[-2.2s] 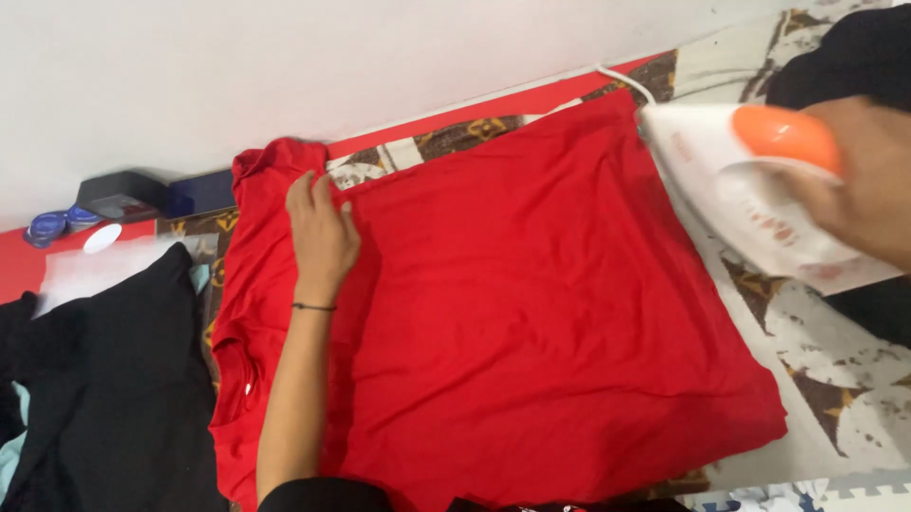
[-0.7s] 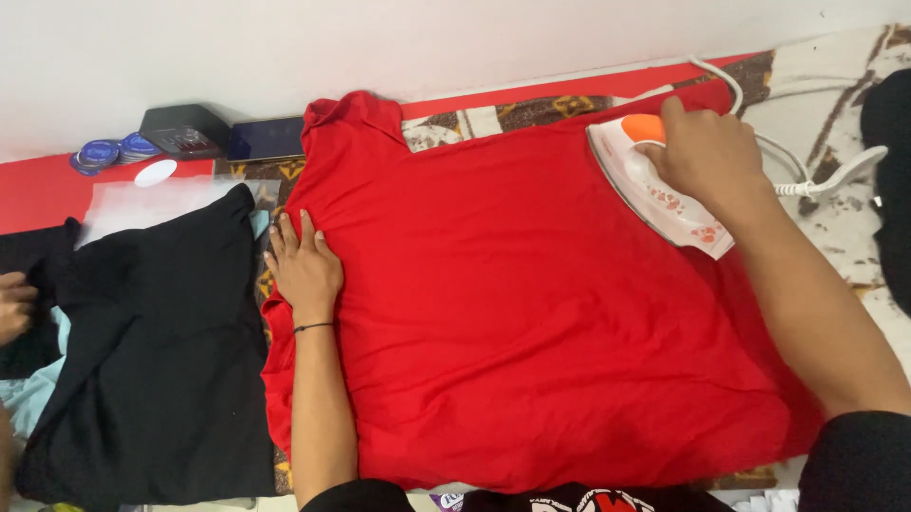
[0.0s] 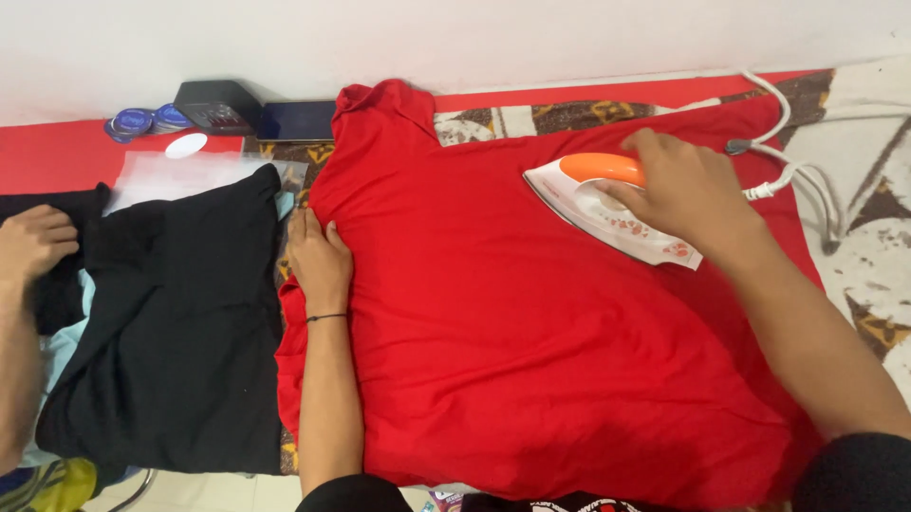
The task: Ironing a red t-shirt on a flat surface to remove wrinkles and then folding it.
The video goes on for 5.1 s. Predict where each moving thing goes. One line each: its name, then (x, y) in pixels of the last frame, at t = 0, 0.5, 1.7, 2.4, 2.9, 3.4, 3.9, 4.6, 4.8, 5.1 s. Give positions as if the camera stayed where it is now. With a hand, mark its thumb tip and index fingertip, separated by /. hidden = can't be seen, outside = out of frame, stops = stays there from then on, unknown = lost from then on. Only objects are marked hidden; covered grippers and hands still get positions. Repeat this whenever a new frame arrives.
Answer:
white and orange iron: (609, 206) (582, 207) (397, 178) (484, 237) (654, 221) (704, 200) (644, 210) (451, 242) (402, 247) (369, 247)
red t-shirt: (541, 306) (540, 303) (551, 302) (553, 297) (548, 300) (548, 314) (548, 314) (535, 309) (533, 308) (521, 309)
left hand: (331, 226)/(309, 207) (287, 230)/(281, 236) (295, 236)/(292, 247) (293, 232)/(289, 244) (294, 231)/(288, 244) (513, 346)/(523, 300) (500, 417)/(502, 353) (327, 367)/(321, 375) (337, 376)/(316, 363) (302, 415)/(286, 456)
right hand: (609, 187)/(632, 152) (592, 185)/(633, 182) (367, 145)/(407, 139) (475, 226)/(510, 200) (670, 201)/(713, 183) (729, 177)/(762, 152) (665, 194)/(694, 165) (442, 231)/(457, 205) (384, 235)/(406, 211) (352, 238)/(370, 214)

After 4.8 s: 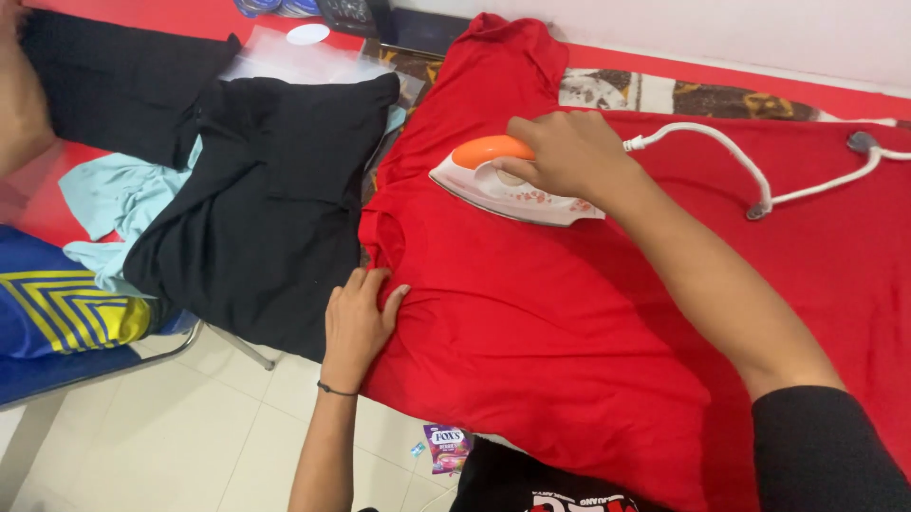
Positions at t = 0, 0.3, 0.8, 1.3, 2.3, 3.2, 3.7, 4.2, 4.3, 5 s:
white and orange iron: (512, 182) (479, 174) (457, 172) (528, 178) (855, 315) (661, 264) (508, 233) (580, 278) (622, 278) outside
red t-shirt: (619, 282) (611, 278) (612, 279) (619, 277) (636, 285) (638, 289) (638, 281) (632, 282) (628, 284) (631, 290)
left hand: (407, 291)/(390, 274) (369, 316)/(346, 349) (362, 232)/(356, 227) (353, 208)/(350, 215) (361, 206)/(354, 205) (413, 226)/(406, 193) (368, 224)/(362, 189) (368, 225)/(372, 194) (369, 224)/(374, 195) (414, 229)/(391, 199)
right hand: (501, 164)/(526, 148) (469, 158)/(489, 140) (446, 158)/(467, 138) (513, 160)/(552, 141) (892, 303)/outside (668, 252)/(703, 236) (499, 221)/(528, 198) (589, 280)/(591, 248) (642, 286)/(645, 253) outside

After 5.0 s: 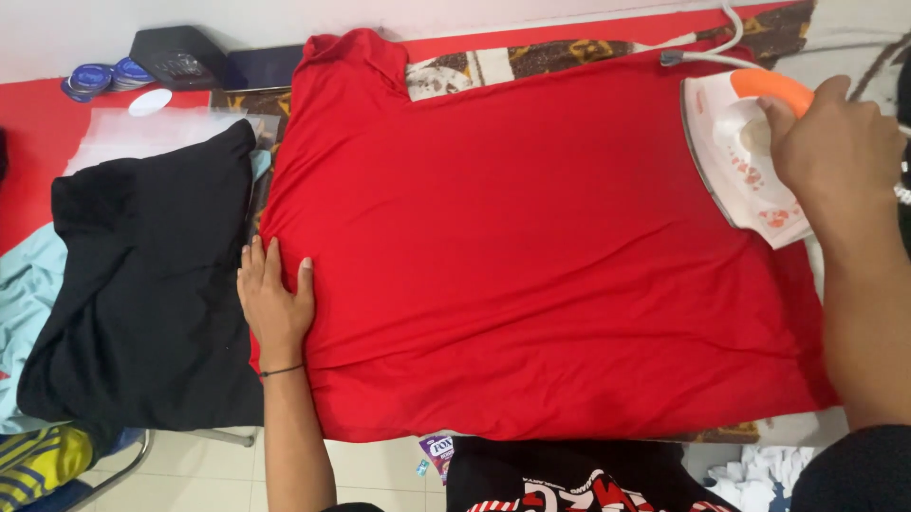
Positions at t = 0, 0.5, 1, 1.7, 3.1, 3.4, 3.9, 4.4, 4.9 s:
white and orange iron: (752, 151) (730, 171) (614, 260) (426, 309) (725, 278) (704, 238) (675, 265) (687, 227) (604, 275)
left hand: (306, 263)/(274, 241) (306, 263)/(275, 241) (299, 262)/(272, 239) (222, 279)/(221, 252) (299, 269)/(290, 253) (527, 363)/(539, 319) (540, 444)/(567, 418) (441, 323)/(446, 294) (310, 302)/(284, 269)
right hand: (765, 100)/(834, 113) (741, 135)/(781, 131) (632, 268)/(648, 236) (428, 314)/(451, 276) (738, 264)/(786, 256) (716, 213)/(764, 200) (689, 268)/(726, 243) (695, 201)/(756, 192) (618, 279)/(627, 240)

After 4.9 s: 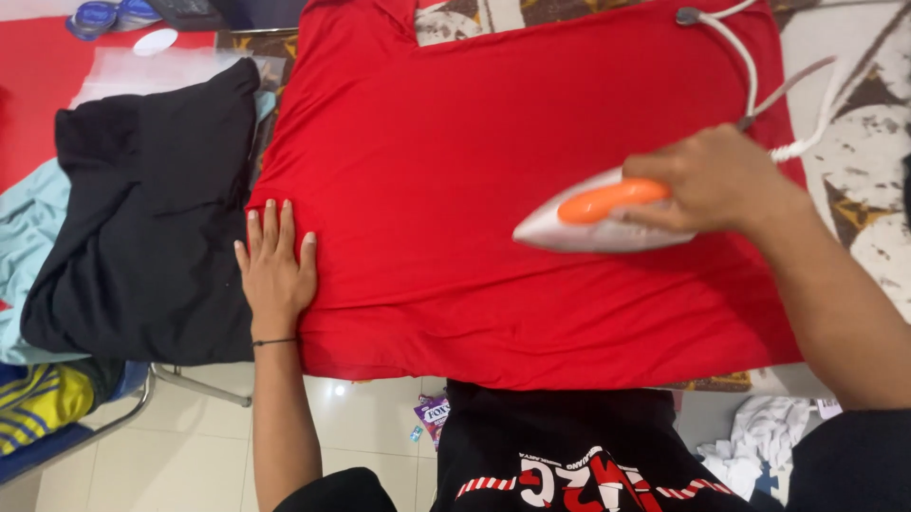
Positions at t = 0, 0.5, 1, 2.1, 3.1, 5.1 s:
white and orange iron: (606, 215) (491, 257) (371, 279) (377, 289) (437, 243) (458, 231)
red t-shirt: (520, 202) (530, 201) (509, 197) (508, 194) (500, 211) (546, 209)
left hand: (311, 238)/(286, 204) (246, 239)/(240, 210) (210, 248)/(227, 227) (297, 385)/(286, 382) (261, 401)/(285, 395) (296, 278)/(264, 280)
right hand: (621, 216)/(632, 180) (497, 261)/(523, 227) (365, 280)/(392, 239) (396, 270)/(400, 234) (458, 225)/(473, 189) (638, 258)/(657, 201)

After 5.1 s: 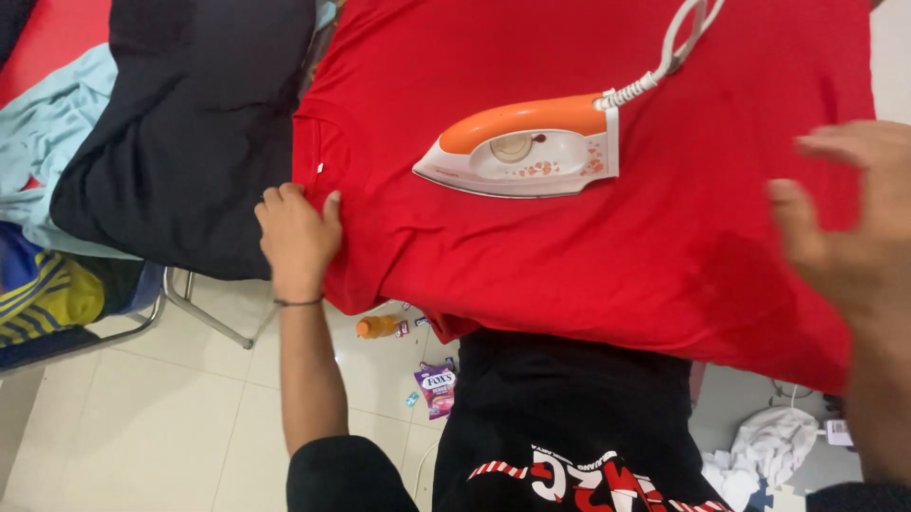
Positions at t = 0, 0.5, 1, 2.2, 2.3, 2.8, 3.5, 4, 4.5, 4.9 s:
white and orange iron: (521, 148) (471, 179) (380, 224) (804, 221) (812, 199) (837, 72) (733, 101) (585, 107) (686, 204) (824, 251)
red t-shirt: (598, 164) (577, 148) (548, 149) (583, 149) stops
left hand: (332, 197)/(300, 195) (306, 174)/(277, 196) (297, 180)/(277, 190) (437, 136)/(431, 91) (476, 139)/(471, 88) (472, 120)/(461, 71) (406, 93)/(383, 59) (399, 97)/(377, 65) stops
right hand: (715, 190)/(750, 126) (497, 166)/(501, 128) (394, 209)/(389, 172) (831, 198)/(907, 204) (839, 169)/outside (863, 9)/outside (757, 75)/(791, 56) (597, 86)/(616, 66) (708, 204)/(740, 178) (859, 238)/(905, 230)

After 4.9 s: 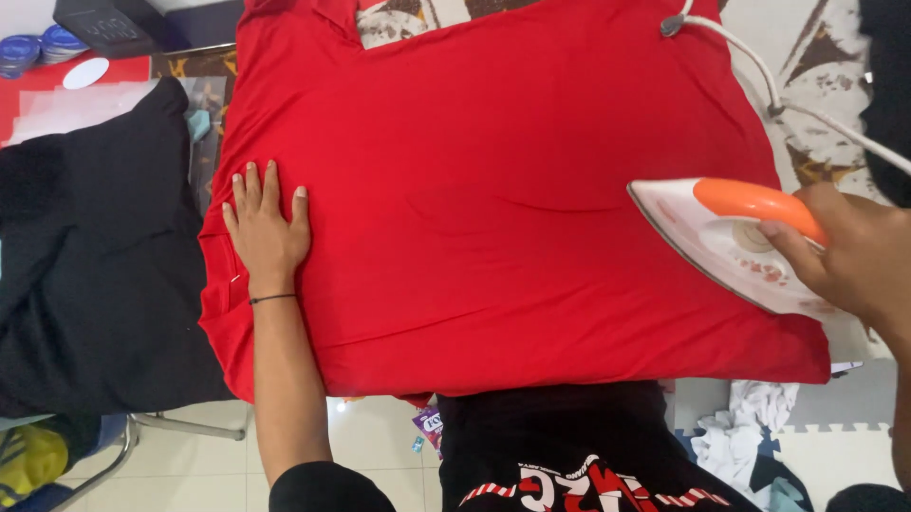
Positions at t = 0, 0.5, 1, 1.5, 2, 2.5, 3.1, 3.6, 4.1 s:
white and orange iron: (737, 245) (621, 313) (470, 347) (539, 314) (741, 192) (721, 63) (643, 185) (507, 175) (356, 169)
left hand: (301, 192)/(272, 164) (272, 200)/(268, 186) (261, 206)/(255, 195) (258, 210)/(255, 197) (262, 210)/(258, 196) (262, 212)/(259, 198) (262, 212)/(247, 198) (262, 211)/(236, 196) (213, 243)/(198, 206)
right hand: (764, 228)/(802, 212) (650, 339)/(658, 298) (471, 373)/(481, 323) (560, 339)/(576, 293) (771, 151)/(829, 155) outside (659, 168)/(682, 138) (499, 158)/(549, 130) (328, 156)/(357, 116)

